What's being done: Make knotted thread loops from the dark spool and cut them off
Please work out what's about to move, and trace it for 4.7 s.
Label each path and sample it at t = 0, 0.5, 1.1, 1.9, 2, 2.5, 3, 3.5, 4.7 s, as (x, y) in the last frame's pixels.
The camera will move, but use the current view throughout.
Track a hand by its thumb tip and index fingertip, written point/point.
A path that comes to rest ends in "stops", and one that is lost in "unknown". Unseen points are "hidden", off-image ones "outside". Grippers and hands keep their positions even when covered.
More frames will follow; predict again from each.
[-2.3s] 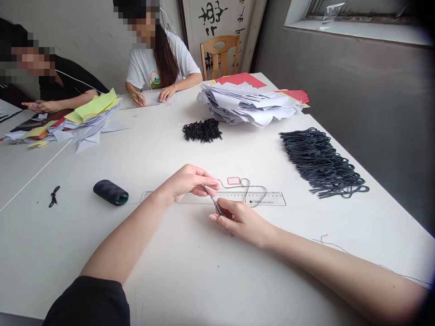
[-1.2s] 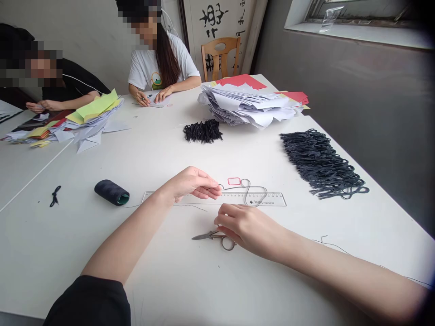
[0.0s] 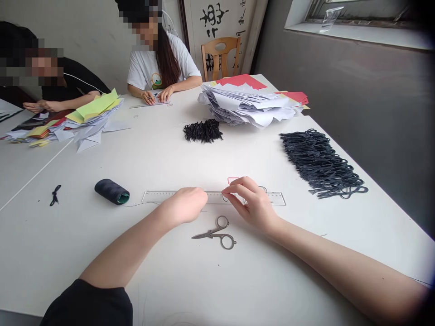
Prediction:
length of dark thread: (226, 195) (226, 194) (227, 193) (227, 193) (228, 193) (229, 193) (229, 192) (222, 174) (222, 192)
left hand: (207, 211)/(198, 211) (210, 189)/(208, 181) (226, 192)/(217, 187) (226, 192)/(219, 190) (225, 191)/(219, 190) (223, 189)/(216, 189) (227, 184)/(219, 185) (221, 168)/(225, 186) (222, 169)/(224, 186)
right hand: (229, 193)/(224, 195) (224, 191)/(224, 196) (227, 188)/(223, 193) (226, 189)/(223, 190) (226, 189)/(223, 190) (228, 187)/(224, 189) (231, 181)/(228, 187) (224, 167)/(219, 177) (224, 170)/(218, 168)

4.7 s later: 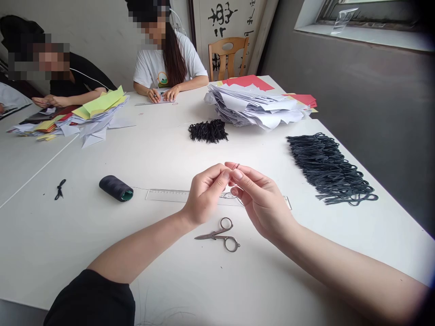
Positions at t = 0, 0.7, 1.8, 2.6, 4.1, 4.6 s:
length of dark thread: (231, 194) (233, 196) (233, 195) (232, 196) (232, 197) (240, 202)
right hand: (233, 172)/(227, 169) (238, 171)/(233, 176) (234, 172)/(227, 169) (240, 167)/(233, 173) (233, 171)/(226, 169) (247, 164)/(248, 171)

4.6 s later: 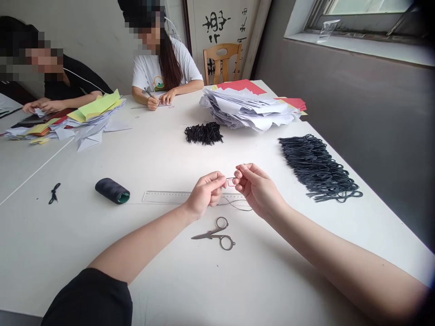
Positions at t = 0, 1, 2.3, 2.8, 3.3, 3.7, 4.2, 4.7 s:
length of dark thread: (233, 201) (269, 191) (264, 205) (315, 125) (268, 199) (236, 205) (245, 157) (259, 156)
left hand: (227, 177)/(220, 187) (203, 200)/(195, 208) (273, 181)/(265, 176) (189, 180)/(186, 183) (188, 167)/(197, 154) (232, 188)/(228, 190) (223, 181)/(218, 183) (221, 184)/(217, 187)
right hand: (239, 164)/(241, 171) (385, 176)/(402, 170) (290, 126)/(303, 148) unknown

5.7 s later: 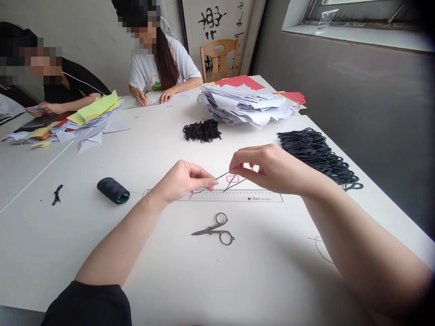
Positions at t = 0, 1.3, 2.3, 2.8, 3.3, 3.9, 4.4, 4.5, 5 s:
small metal scissors: (215, 230) (215, 230) (215, 230) (215, 230) (215, 230) (210, 236) (216, 210) stops
length of dark thread: (226, 179) (223, 184) (240, 161) (242, 185) (241, 189) stops
left hand: (220, 183)/(216, 187) (231, 182)/(229, 180) (223, 190)/(221, 196) (218, 185)/(215, 191) (216, 182)/(213, 188) stops

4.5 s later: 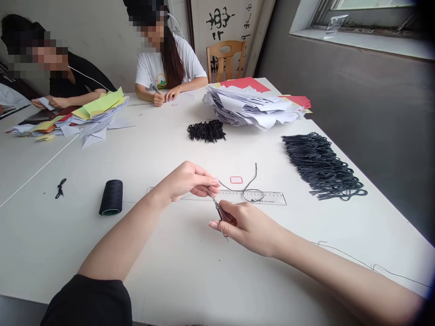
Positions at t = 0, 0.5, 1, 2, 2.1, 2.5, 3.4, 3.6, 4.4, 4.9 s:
small metal scissors: (220, 209) (219, 209) (217, 245) (220, 241) stops
length of dark thread: (246, 189) (246, 190) (246, 190) (199, 188) (202, 181) (215, 188) (228, 186) (228, 187) (226, 187) (222, 187)
left hand: (222, 181)/(219, 189) (221, 180)/(219, 188) (206, 168)/(205, 176) (146, 136)/(138, 148) (136, 143)/(130, 152) (160, 170)/(161, 178) (176, 180)/(174, 187) (175, 179)/(174, 186) (175, 179)/(173, 186) (166, 173)/(165, 179)
right hand: (210, 222)/(229, 225) (211, 218)/(227, 223) (232, 248)/(225, 244) (234, 207)/(238, 218) (255, 191)/(259, 208) (270, 186)/(270, 192) (278, 201)/(280, 189) (278, 200)/(281, 191) stops

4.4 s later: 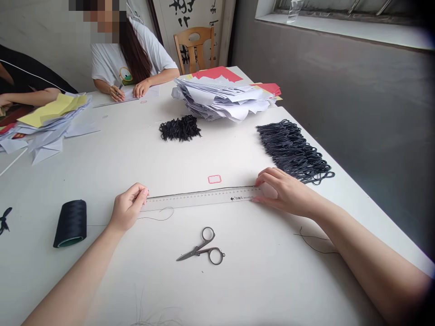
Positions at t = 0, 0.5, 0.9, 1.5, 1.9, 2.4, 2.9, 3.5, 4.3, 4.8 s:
length of dark thread: (203, 191) (198, 192) (196, 192) (193, 193) (192, 193) (190, 194) (191, 195) (191, 191) (190, 186) (186, 174)
left hand: (145, 191)/(145, 199) (134, 185)/(135, 192) (136, 190)/(133, 191) (119, 195)/(119, 196) (114, 204)/(114, 205) (102, 201)/(107, 199) (111, 227)/(116, 203) (121, 207)/(121, 193) (126, 194)/(123, 186) (133, 187)/(126, 183)
right hand: (255, 197)/(257, 188) (255, 197)/(257, 189) (255, 197)/(257, 188) (255, 199)/(256, 189) (255, 199)/(256, 189) (255, 199)/(257, 189) (254, 199)/(256, 190) (255, 198)/(255, 188) (256, 188)/(248, 185) (242, 176)/(244, 166)

